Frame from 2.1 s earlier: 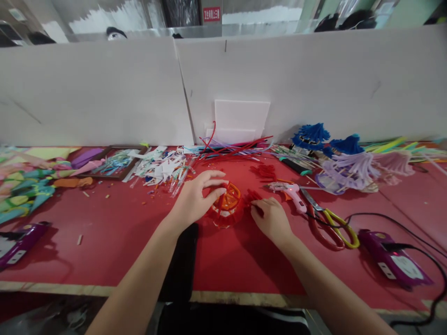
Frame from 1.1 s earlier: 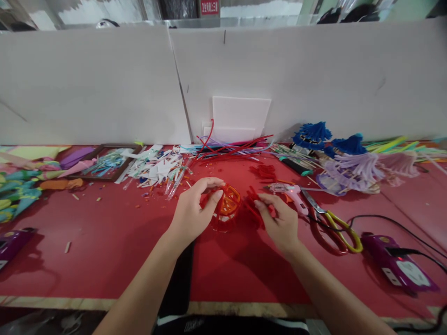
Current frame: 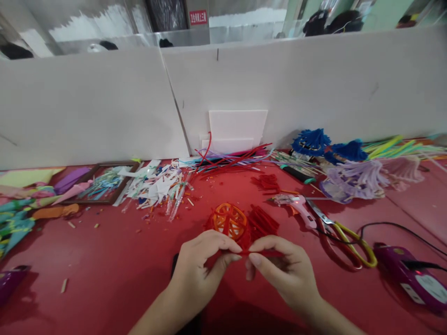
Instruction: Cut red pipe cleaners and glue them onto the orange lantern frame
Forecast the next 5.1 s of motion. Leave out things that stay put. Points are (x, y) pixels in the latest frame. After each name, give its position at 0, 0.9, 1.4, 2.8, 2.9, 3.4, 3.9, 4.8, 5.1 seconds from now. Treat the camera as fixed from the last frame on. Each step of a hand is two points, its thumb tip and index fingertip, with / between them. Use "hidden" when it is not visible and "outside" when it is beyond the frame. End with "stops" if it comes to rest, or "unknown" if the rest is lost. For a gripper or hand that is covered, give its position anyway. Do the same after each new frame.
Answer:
short red pipe cleaner: (245, 252) (241, 280) (247, 222) (239, 225) (239, 225) (239, 225) (238, 224) (229, 222) (229, 222)
left hand: (236, 253)/(242, 257) (215, 258)/(234, 274) (227, 228)/(225, 208) (232, 214)/(225, 203) (231, 214)/(226, 204) (232, 215)/(229, 204) (231, 215)/(229, 206) (218, 211)/(222, 204) (198, 208)/(209, 202)
right hand: (250, 256)/(249, 255) (267, 295)/(248, 298) (263, 236)/(253, 236) (251, 235)/(245, 236) (251, 234)/(245, 237) (250, 233)/(250, 237) (248, 245)/(245, 235) (302, 214)/(303, 212) unknown

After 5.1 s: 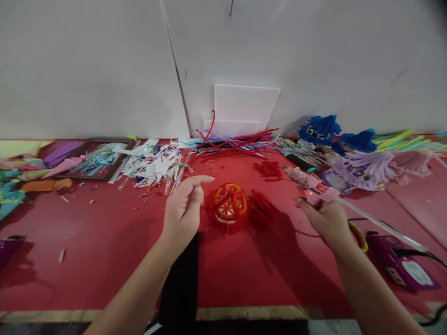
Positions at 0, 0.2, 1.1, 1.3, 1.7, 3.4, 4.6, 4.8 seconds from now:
pink hot glue gun: (299, 194) (300, 198) (276, 220) (277, 220) (277, 223) (301, 192) (295, 195) (295, 195)
left hand: (200, 186)/(212, 181) (218, 196)/(221, 187) (207, 192)/(217, 182) (214, 195)/(218, 186) (224, 206)/(225, 187) (220, 204)/(221, 187) (227, 219)/(217, 188) (222, 214)/(220, 190)

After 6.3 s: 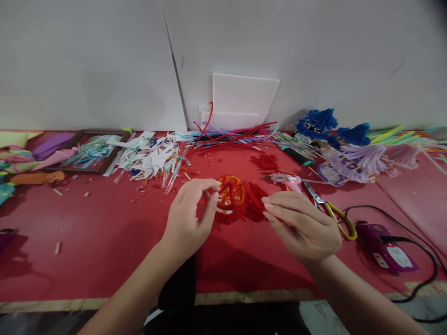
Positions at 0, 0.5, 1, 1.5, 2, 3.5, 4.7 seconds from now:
short red pipe cleaner: (257, 201) (238, 198) (235, 195) (235, 196) stops
left hand: (213, 197)/(219, 189) (224, 190)/(224, 176) (229, 186)/(228, 175) (232, 188)/(228, 176) stops
right hand: (266, 213)/(263, 209) (249, 213)/(242, 210) (248, 210)/(238, 210) (244, 212)/(239, 212) (242, 212)/(236, 211) (241, 216)/(241, 216) (241, 211)/(237, 211)

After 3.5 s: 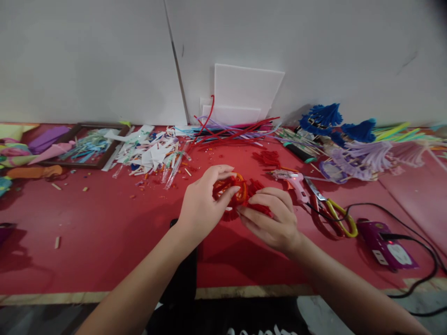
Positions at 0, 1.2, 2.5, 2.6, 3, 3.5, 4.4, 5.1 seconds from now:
orange lantern frame with red trim: (230, 191) (229, 190) (226, 193) (226, 193) (226, 193) (226, 193) (226, 193) (219, 180)
pink hot glue gun: (295, 181) (295, 181) (295, 177) (297, 177) (299, 173) (301, 171) hidden (308, 180)
left hand: (234, 188)/(231, 171) (235, 186)/(231, 170) (201, 156)/(208, 154) (200, 155)/(205, 155) (192, 158)/(186, 147) (192, 162)/(181, 150) (211, 173)/(217, 160) (210, 171)/(208, 163)
right hand: (243, 212)/(243, 213) (243, 207)/(238, 208) (298, 191)/(301, 187) (298, 190)/(302, 186) stops

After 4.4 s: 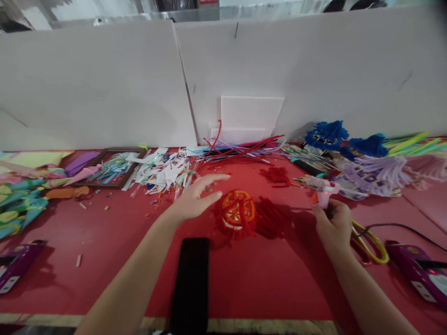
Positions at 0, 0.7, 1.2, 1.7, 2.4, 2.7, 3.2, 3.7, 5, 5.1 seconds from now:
orange lantern frame with red trim: (237, 211) (230, 197) (232, 207) stops
pink hot glue gun: hidden (322, 196) (322, 222) (287, 240) (284, 233) (285, 232) (287, 232) (291, 235) (313, 197) (316, 197)
left hand: (222, 192)/(227, 178) (221, 189)/(219, 181) (218, 217)/(210, 202) (235, 225)/(222, 188) (242, 228)/(225, 193) (242, 227)/(225, 195) (240, 226)/(223, 194) (239, 225)/(223, 194) (239, 225)/(214, 192) (238, 225)/(213, 193)

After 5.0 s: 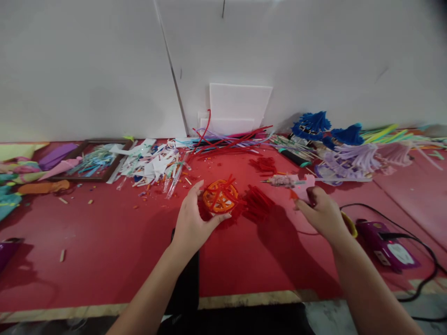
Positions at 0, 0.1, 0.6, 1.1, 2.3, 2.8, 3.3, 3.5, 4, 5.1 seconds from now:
short red pipe cleaner: hidden hidden hidden (257, 196) (238, 257) (237, 240) (230, 200) stops
left hand: (227, 213)/(203, 183) (227, 213)/(202, 183) (222, 215)/(199, 183) (203, 209)/(202, 196) (215, 238)/(223, 254) (211, 227)/(216, 237) (210, 201)/(209, 186) (212, 199)/(210, 184) (214, 191)/(212, 179) (216, 189)/(214, 178)
right hand: (297, 199)/(305, 201) (301, 196)/(311, 202) (258, 207)/(255, 207) (261, 200)/(258, 201) (250, 264)/(251, 272) (254, 247)/(252, 249) (250, 210)/(241, 211) (249, 208)/(240, 211) (248, 204)/(237, 209) (246, 203)/(235, 208)

